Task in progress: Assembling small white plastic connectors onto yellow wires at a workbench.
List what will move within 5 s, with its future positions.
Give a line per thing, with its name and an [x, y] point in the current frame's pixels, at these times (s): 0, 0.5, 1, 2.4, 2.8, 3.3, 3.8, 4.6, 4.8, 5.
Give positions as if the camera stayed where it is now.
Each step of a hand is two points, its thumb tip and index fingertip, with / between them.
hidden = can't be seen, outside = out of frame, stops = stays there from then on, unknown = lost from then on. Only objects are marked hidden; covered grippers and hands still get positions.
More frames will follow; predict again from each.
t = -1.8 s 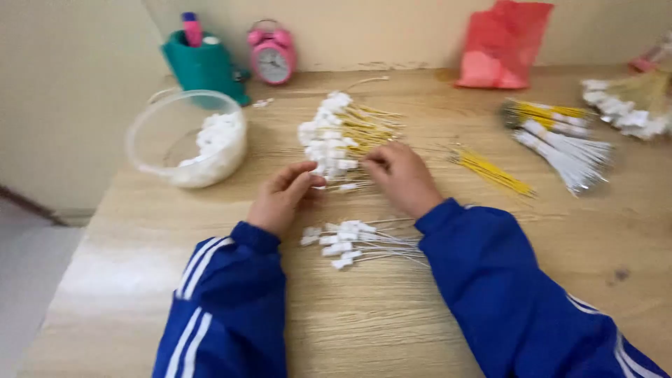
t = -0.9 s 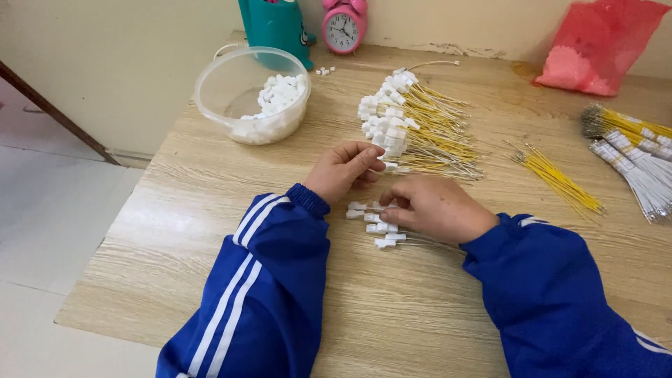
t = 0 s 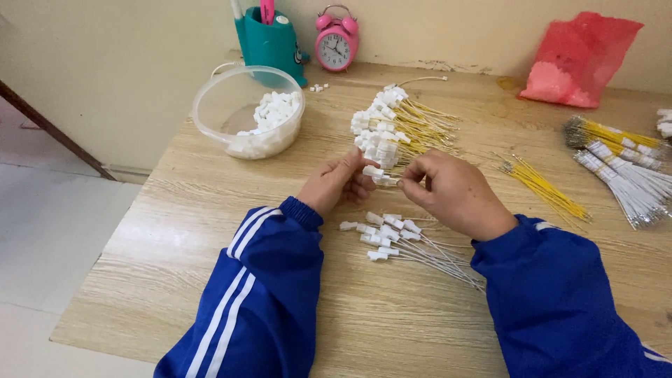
white connector with white wire: [378, 173] [399, 181] [399, 182] [385, 178] stops
left hand: [357, 147]/[378, 166] [371, 174]/[375, 169] [372, 175]/[377, 170] [374, 175]/[379, 167] [373, 174]/[378, 167] [368, 171]/[375, 164] [368, 171]/[375, 165] [370, 172]/[376, 166] stops
right hand: [401, 183]/[408, 184] [522, 144]/[526, 143] [537, 163]/[539, 166] [405, 177]/[405, 172] [407, 175]/[407, 176] [409, 177]/[407, 180] [409, 174]/[409, 177] [404, 177]/[407, 178] stops

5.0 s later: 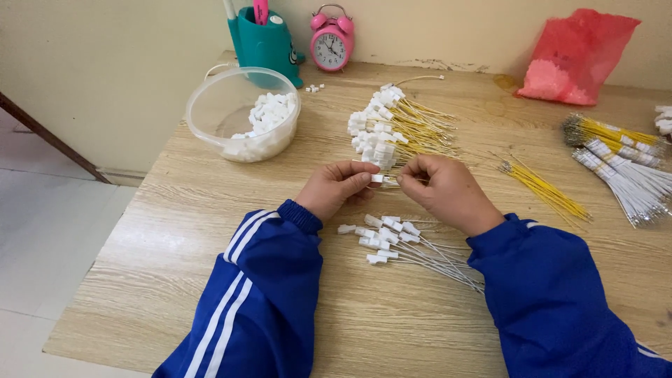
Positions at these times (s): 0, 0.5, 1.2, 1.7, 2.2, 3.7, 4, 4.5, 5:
white connector with white wire: [382, 180] [383, 182] [382, 182] [382, 181] [382, 181] [398, 183] hidden hidden hidden
yellow wire: [394, 177] [392, 178] [391, 179] [390, 179] [389, 179] [417, 182] hidden hidden hidden
white connector with white wire: hidden hidden hidden hidden hidden [406, 227] [405, 225] [391, 193] [396, 194]
left hand: [369, 176]/[375, 169] [372, 179]/[376, 172] [373, 179]/[377, 172] [372, 180]/[376, 172] [372, 180]/[376, 174] [380, 179]/[385, 175] [389, 195]/[395, 186] [389, 191]/[393, 186] [371, 172]/[373, 174]
right hand: [399, 180]/[402, 182] [397, 182]/[399, 186] [393, 182]/[396, 182] [391, 181]/[394, 184] [395, 179]/[393, 179] [406, 226]/[418, 227] [405, 231]/[417, 227] [386, 222]/[391, 213] [480, 143]/[481, 138]

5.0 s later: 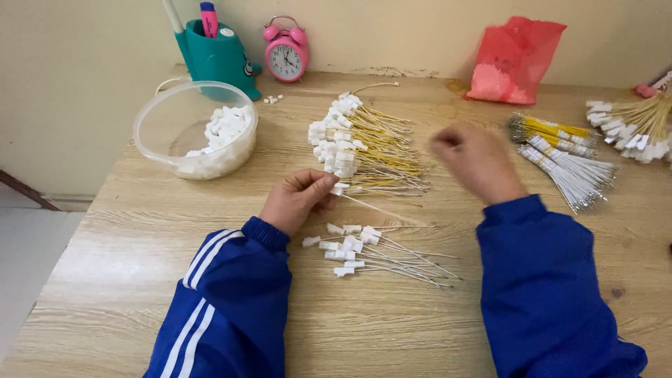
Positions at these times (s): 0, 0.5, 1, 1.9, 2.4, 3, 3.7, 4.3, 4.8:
white connector with white wire: [359, 200] [360, 190] [358, 190] [346, 185] stops
yellow wire: hidden hidden [471, 161] [359, 182] [357, 182] [355, 183] [354, 185] stops
right hand: [434, 144]/[435, 139] [480, 156]/[484, 160] [479, 159]/[483, 164] [365, 182]/[369, 181] [367, 182]/[370, 186] [362, 185]/[368, 186] [359, 186]/[364, 189] [356, 187]/[359, 187] [353, 188]/[356, 189]

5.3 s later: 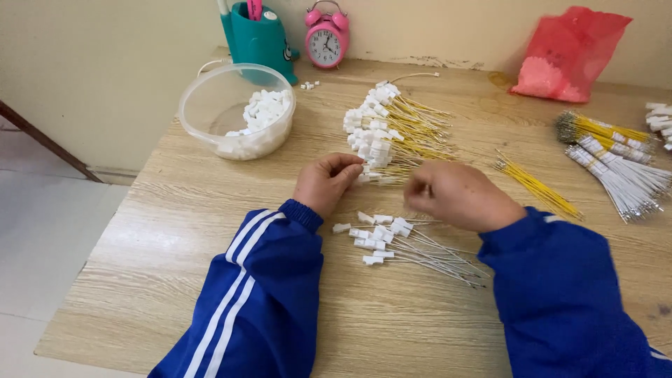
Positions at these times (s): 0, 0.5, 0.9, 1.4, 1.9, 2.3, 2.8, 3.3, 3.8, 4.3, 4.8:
white connector with white wire: [404, 224] [406, 222] [407, 200] [405, 184] [391, 173] [400, 187] [399, 187] [397, 183] [396, 183] [384, 181] [387, 183]
yellow wire: hidden hidden hidden hidden hidden hidden hidden [506, 160] [458, 168] [393, 177] [393, 179]
left hand: [361, 167]/[361, 161] [365, 164]/[361, 154] [379, 176]/[382, 173] [392, 206]/[398, 196] [386, 191]/[387, 182] [378, 183]/[383, 174] [379, 184]/[382, 176] [372, 176]/[381, 172] [371, 176]/[381, 173] [371, 177]/[379, 172] [375, 174]/[384, 165]
right hand: [407, 203]/[414, 198] [415, 233]/[433, 231] [419, 211]/[436, 214] [418, 190]/[427, 188] [411, 183]/[410, 180] [447, 157]/[444, 149] [513, 156]/[515, 156] [511, 159]/[513, 163] [525, 128]/[529, 152] [406, 180]/[403, 176] [398, 176]/[416, 197]

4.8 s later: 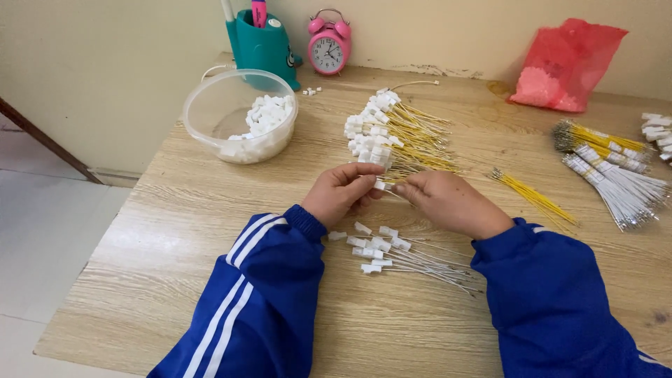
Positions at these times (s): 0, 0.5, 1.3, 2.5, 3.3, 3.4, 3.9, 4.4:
white connector with white wire: [397, 234] [397, 234] [397, 234] [397, 234] [397, 234] [397, 234] [391, 233] [386, 220]
left hand: [375, 179]/[383, 171] [375, 181]/[380, 178] [369, 178]/[377, 173] [372, 182]/[379, 179] [373, 183]/[378, 180] [373, 182]/[378, 179] [361, 171]/[362, 160] [369, 175]/[374, 171]
right hand: [397, 181]/[415, 203] [398, 190]/[397, 185] [407, 182]/[406, 182] [394, 187]/[398, 187] [391, 187]/[394, 188] [391, 187]/[392, 186] [391, 225]/[397, 223] [386, 225]/[391, 220]

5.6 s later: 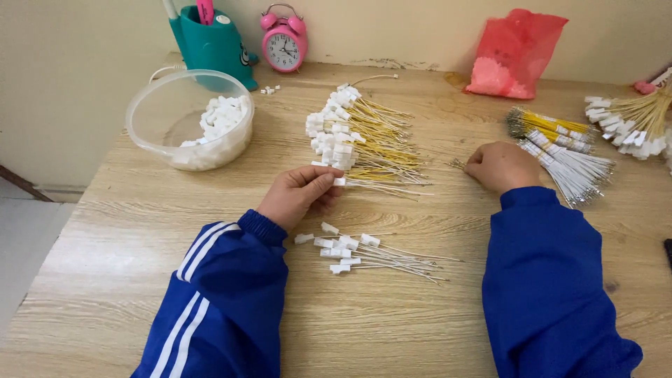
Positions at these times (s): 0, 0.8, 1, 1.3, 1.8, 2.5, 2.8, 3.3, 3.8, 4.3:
yellow wire: hidden hidden [366, 171] [360, 175] [360, 176] [358, 178] [356, 178] [355, 180] stops
right hand: [466, 166]/[472, 166] [443, 125]/[441, 125] [379, 170]/[374, 162] [372, 177]/[370, 173] [368, 179]/[371, 176] [366, 177]/[372, 179] [364, 179]/[369, 179] [362, 182]/[366, 182] [356, 183]/[358, 182] [353, 182]/[356, 181]

